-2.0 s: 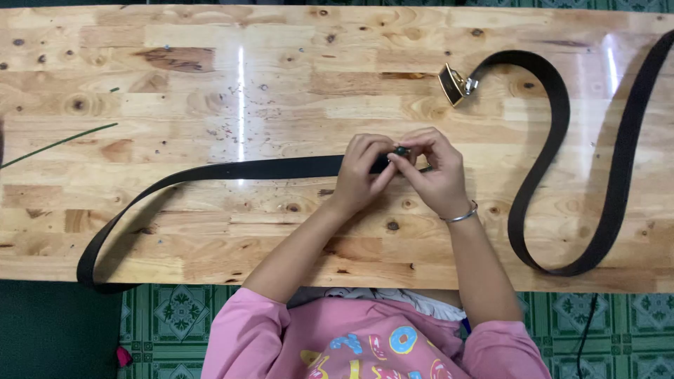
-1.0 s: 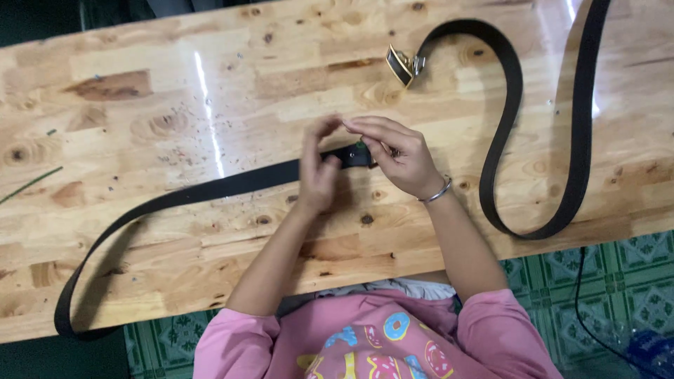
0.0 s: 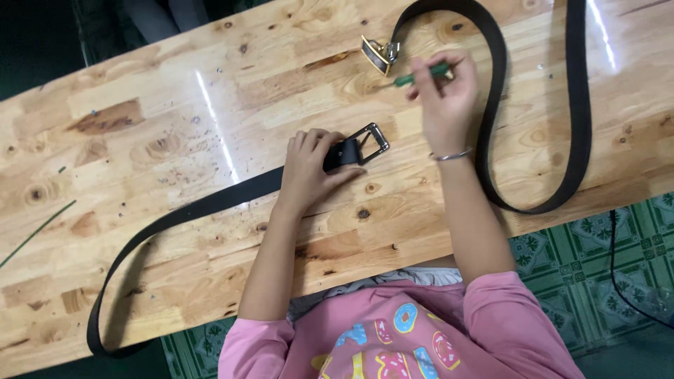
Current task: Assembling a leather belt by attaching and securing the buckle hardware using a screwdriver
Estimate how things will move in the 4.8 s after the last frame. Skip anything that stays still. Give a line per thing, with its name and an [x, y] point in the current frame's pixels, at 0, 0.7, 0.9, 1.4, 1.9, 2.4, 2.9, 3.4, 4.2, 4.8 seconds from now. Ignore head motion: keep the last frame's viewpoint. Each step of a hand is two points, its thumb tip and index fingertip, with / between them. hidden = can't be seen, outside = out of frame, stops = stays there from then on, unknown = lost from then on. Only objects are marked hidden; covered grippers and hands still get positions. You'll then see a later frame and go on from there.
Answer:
black leather belt with silver pin buckle: [195, 210] [208, 209] stops
small green-handled screwdriver: [413, 78] [385, 90] stops
left hand: [364, 173]/[344, 136] [357, 155]/[340, 122] [359, 151]/[340, 121] [358, 151]/[348, 129] [357, 149]/[350, 133] [358, 155]/[355, 139] [355, 152]/[353, 137] [355, 150]/[355, 136] [355, 156]/[343, 118] [339, 141]/[343, 125]
right hand: [416, 62]/[432, 65] [428, 60]/[411, 104] [420, 65]/[398, 90] [373, 125]/[380, 120] [374, 128]/[379, 127] [379, 128]/[380, 127] [378, 130]/[380, 128] [377, 127]/[380, 126] [376, 128]/[376, 118] [431, 76]/[405, 59]

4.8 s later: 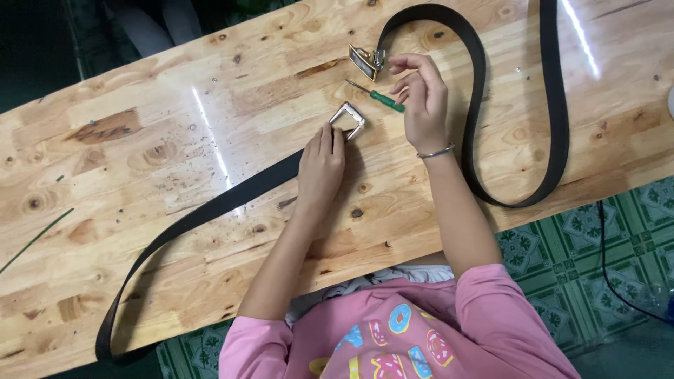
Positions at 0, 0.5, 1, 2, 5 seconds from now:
black leather belt with silver pin buckle: [209, 211] [204, 223] [198, 240] [193, 261] [237, 211]
left hand: [332, 142]/[336, 127] [340, 143]/[344, 150] [349, 136]/[346, 157] [333, 169]/[329, 168] unknown
right hand: [416, 77]/[391, 62] [390, 80]/[356, 95] [345, 150]/[339, 136] [360, 115]/[361, 115] [422, 57]/[418, 64]

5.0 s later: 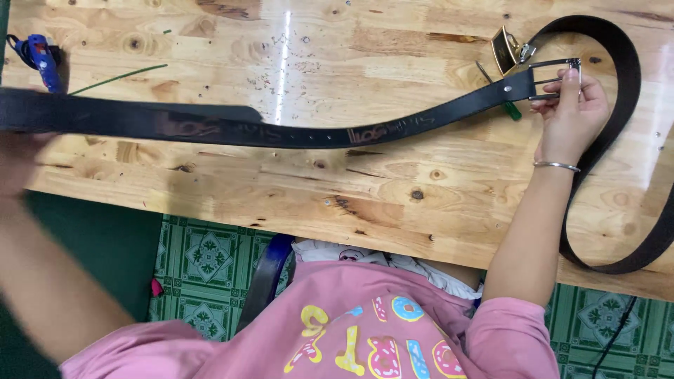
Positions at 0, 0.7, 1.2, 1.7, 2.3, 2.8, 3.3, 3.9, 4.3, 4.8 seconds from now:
black leather belt with silver pin buckle: [305, 138] [314, 136] [301, 123] [299, 127] [279, 132] [274, 138] [283, 138] [287, 136] [269, 107] [130, 124]
right hand: [573, 72]/[564, 77] [599, 76]/[587, 82] [579, 74]/[570, 86] [560, 81]/[560, 84] [502, 96]/[507, 100] [503, 105]/[505, 105] [505, 103]/[507, 101] [500, 96]/[502, 99] [484, 100]/[496, 80] [446, 122]/[447, 118]

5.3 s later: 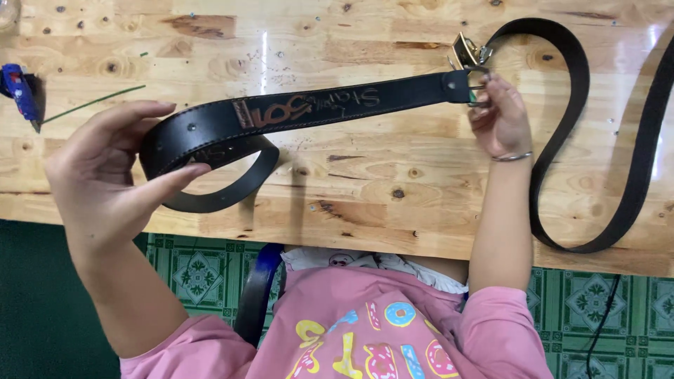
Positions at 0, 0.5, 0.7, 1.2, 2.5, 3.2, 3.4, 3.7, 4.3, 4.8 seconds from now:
black leather belt with silver pin buckle: [184, 132] [65, 258] [89, 291] [222, 78] [252, 131] [249, 117] [240, 110] [236, 106] [242, 103] [240, 102]
small green-handled screwdriver: [471, 96] [471, 96] [471, 96] [471, 96] [471, 96] [471, 96] [471, 96] [471, 96] [451, 94] [439, 97]
left hand: [208, 167]/[163, 106] [57, 241]/[3, 194] [101, 206]/[67, 169] [230, 101]/[184, 56] [251, 152]/[219, 115] [404, 145]/[393, 102] [397, 139]/[390, 105] [398, 139]/[398, 105] [400, 136]/[405, 117] [400, 135]/[404, 117]
right hand: [485, 85]/[483, 81] [394, 147]/[389, 142] [373, 167]/[365, 166] [472, 91]/[469, 89] [490, 84]/[489, 80] [412, 114]/[411, 107] [409, 115]/[407, 105] [463, 92]/[475, 81] [443, 96]/[443, 90] [429, 98]/[429, 95]

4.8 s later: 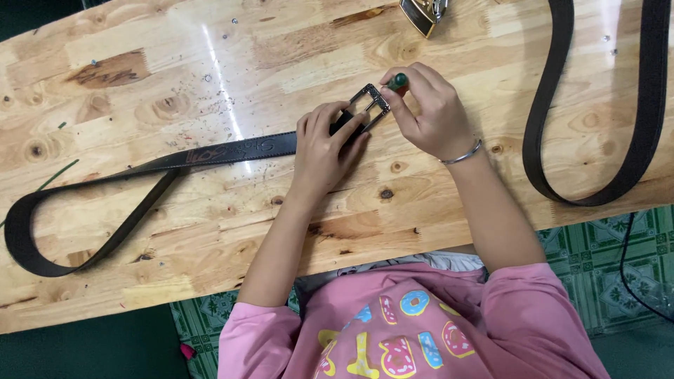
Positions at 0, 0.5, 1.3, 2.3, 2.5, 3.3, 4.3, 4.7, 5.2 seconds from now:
black leather belt with silver pin buckle: [168, 161] [169, 161] [172, 161] [164, 164] [162, 165] [163, 167] stops
small green-handled screwdriver: [396, 84] [396, 80] [412, 67] [408, 65] [410, 65] [410, 68] [470, 41] [458, 46] [472, 43]
right hand: [383, 90]/[384, 84] [386, 86]/[384, 82] [408, 54]/[414, 56] [403, 55]/[410, 60] [406, 53]/[413, 56] [408, 57]/[411, 60] [460, 39]/[471, 11] [450, 46]/[455, 27] [463, 39]/[469, 15]

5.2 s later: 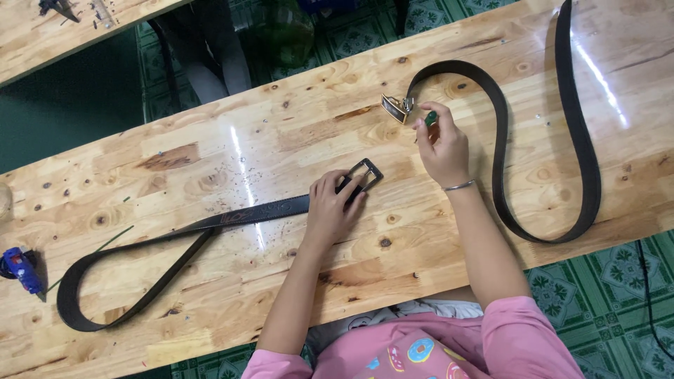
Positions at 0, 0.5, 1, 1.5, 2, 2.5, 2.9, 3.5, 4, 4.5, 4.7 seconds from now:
black leather belt with silver pin buckle: [205, 223] [206, 225] [206, 223] [209, 220] [208, 222] [208, 219] [212, 211] [213, 202] [215, 211] [221, 221] [221, 221]
small green-handled screwdriver: [429, 122] [431, 122] [422, 121] [386, 144] [385, 144] [395, 139] [392, 137] [397, 141] [394, 146] [406, 147] [411, 147]
left hand: [363, 196]/[362, 178] [364, 195]/[359, 177] [364, 194]/[356, 179] [364, 193]/[356, 176] [363, 192]/[355, 175] [366, 179]/[359, 174] [365, 174]/[358, 168] [364, 165]/[361, 161] [364, 170]/[359, 168] [346, 173]/[346, 165] [345, 168]/[346, 160]
right hand: [422, 120]/[422, 106] [427, 119]/[425, 107] [411, 120]/[412, 116] [375, 147]/[371, 159] [378, 147]/[375, 146] [386, 141]/[377, 142] [381, 141]/[373, 144] [384, 140]/[377, 137] [386, 142]/[379, 138] [404, 151]/[398, 165] [401, 146]/[397, 158]

